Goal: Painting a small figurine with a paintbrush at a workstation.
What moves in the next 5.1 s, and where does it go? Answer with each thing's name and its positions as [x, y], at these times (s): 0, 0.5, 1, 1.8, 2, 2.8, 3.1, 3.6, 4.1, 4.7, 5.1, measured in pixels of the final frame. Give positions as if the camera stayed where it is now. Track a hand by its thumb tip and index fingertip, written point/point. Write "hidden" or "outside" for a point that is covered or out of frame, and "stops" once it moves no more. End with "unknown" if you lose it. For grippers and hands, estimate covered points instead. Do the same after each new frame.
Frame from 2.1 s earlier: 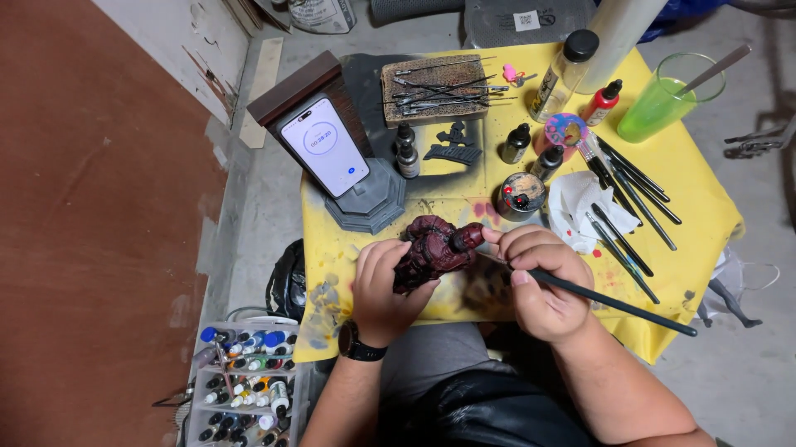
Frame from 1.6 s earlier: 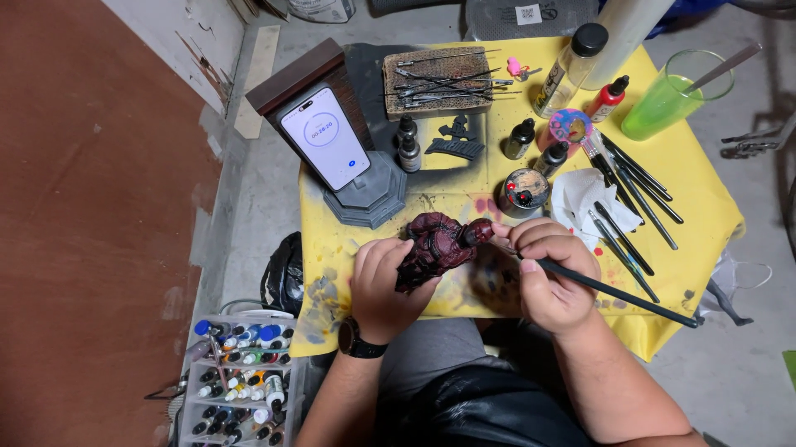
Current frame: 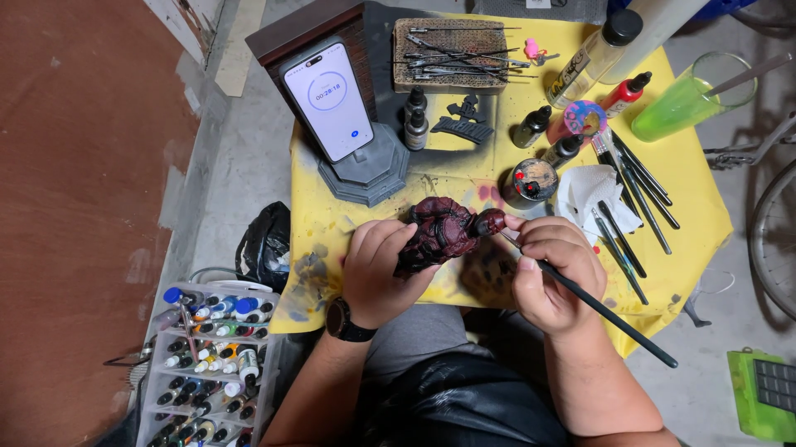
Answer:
long black paintbrush: [588, 299] [588, 299] [590, 301] [591, 302] [605, 298] [590, 198] [589, 197] [640, 303] [601, 308] [594, 306] [591, 306]
right hand: [524, 254]/[525, 252] [523, 252]/[525, 250] [525, 256]/[527, 254] [526, 256]/[527, 254] [535, 257]/[534, 253] [546, 182]/[548, 180] [548, 183]/[548, 182] [563, 270]/[570, 266] [535, 265]/[539, 260] [529, 263]/[535, 258] [526, 261]/[531, 258]

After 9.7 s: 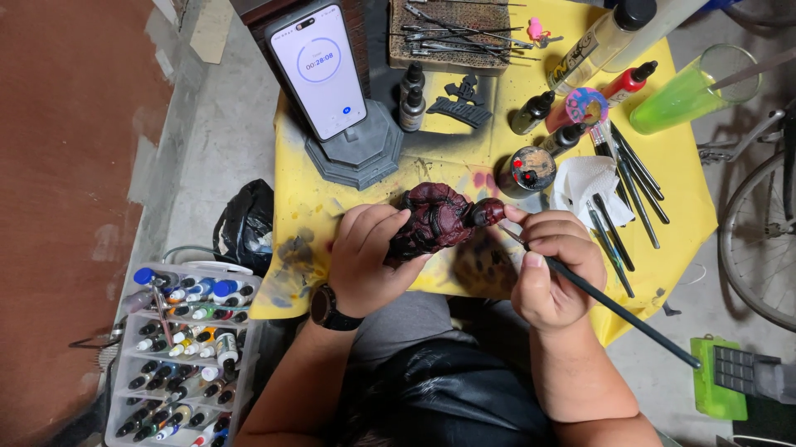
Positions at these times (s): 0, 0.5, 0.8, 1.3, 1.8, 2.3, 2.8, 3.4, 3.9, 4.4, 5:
long black paintbrush: [599, 296] [609, 309] [601, 313] [596, 301] [593, 302] [590, 300] stops

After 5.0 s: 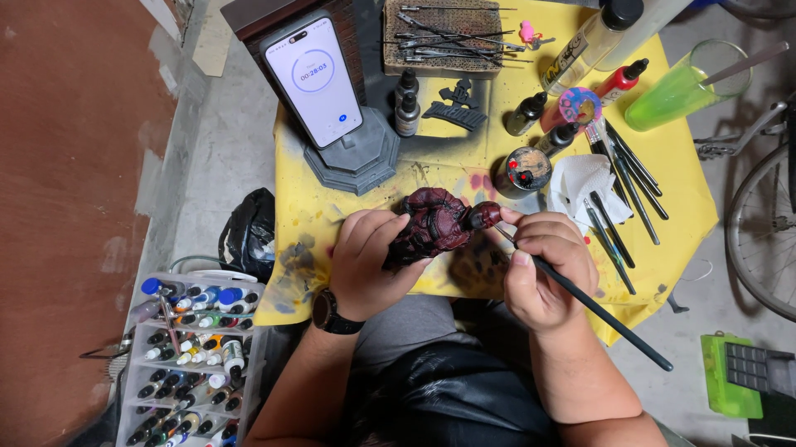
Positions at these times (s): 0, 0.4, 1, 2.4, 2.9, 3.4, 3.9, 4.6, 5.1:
dark red figurine: [435, 223] [436, 223] [432, 225] [420, 227] [412, 230] [400, 228] [398, 229] [390, 229] [419, 235]
long black paintbrush: [582, 298] [583, 298] [608, 298] [591, 216] [562, 214] [538, 208] [532, 205] [660, 216] [596, 189]
left hand: [425, 251]/[410, 216] [425, 253]/[410, 216] [428, 250]/[409, 213] [431, 262]/[393, 235] [415, 264]/[387, 242] [408, 263]/[348, 203] [395, 248]/[376, 192] [383, 249]/[357, 188] [419, 255]/[398, 209]
right hand: [519, 250]/[522, 246] [518, 250]/[522, 246] [541, 261]/[542, 257] [527, 205]/[525, 206] [499, 205]/[493, 203] [469, 199]/[466, 201] [465, 197]/[462, 199] [591, 185]/[590, 188] [552, 172]/[550, 169]

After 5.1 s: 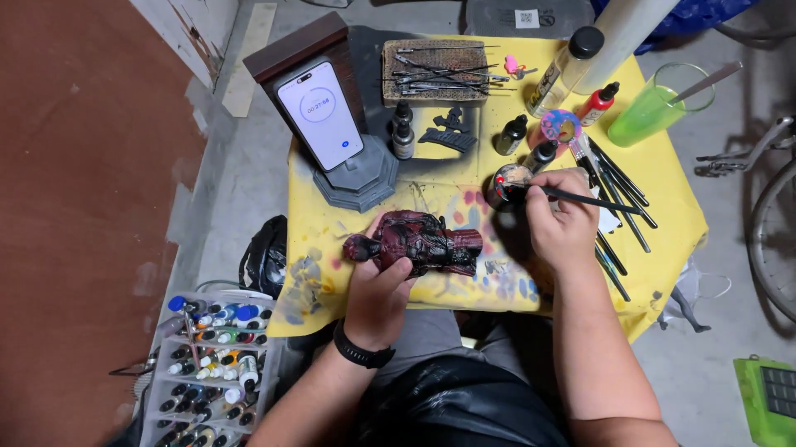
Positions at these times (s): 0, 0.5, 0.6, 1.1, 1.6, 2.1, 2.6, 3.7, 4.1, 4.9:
dark red figurine: [414, 243] [417, 243] [417, 244] [437, 242] [464, 248] stops
long black paintbrush: [577, 197] [568, 197] [569, 198] [613, 274] [533, 368] [553, 331] [559, 332] [529, 394] [526, 392] [522, 393]
left hand: [414, 261]/[395, 220] [409, 260]/[380, 213] [411, 259]/[381, 211] [442, 263]/[401, 217] [471, 281]/[420, 223] [464, 289]/[422, 231] [463, 287]/[421, 230] [466, 289]/[423, 237] [468, 287]/[422, 237] [472, 284]/[419, 232]
right hand: [536, 184]/[534, 181] [527, 184]/[525, 182] [528, 184]/[526, 182] [548, 255]/[545, 242] [480, 334]/[488, 325] [504, 313]/[513, 303] [505, 310]/[514, 298] [466, 347]/[478, 338] [462, 344]/[473, 335] [457, 342]/[464, 331]

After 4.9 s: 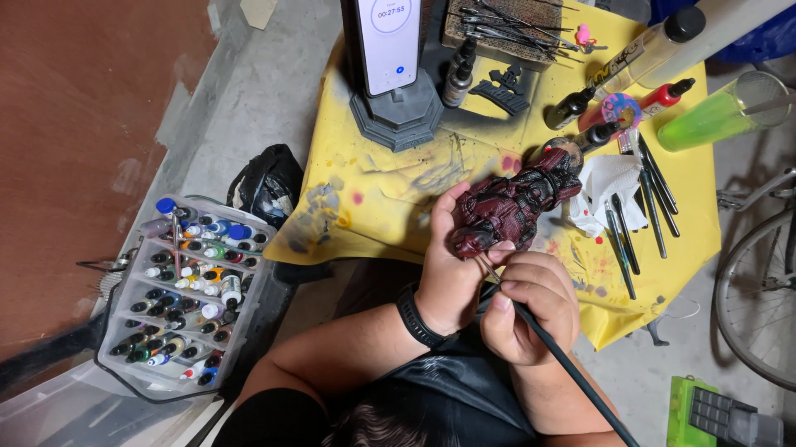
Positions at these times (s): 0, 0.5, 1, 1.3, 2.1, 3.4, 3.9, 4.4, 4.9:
right hand: [499, 294]/[506, 285] [497, 293]/[506, 285] [498, 294]/[505, 285] [497, 294]/[504, 285] [495, 294]/[504, 286] [496, 296]/[503, 287] [496, 297]/[503, 288] [502, 298]/[510, 291] [516, 304]/[524, 292]

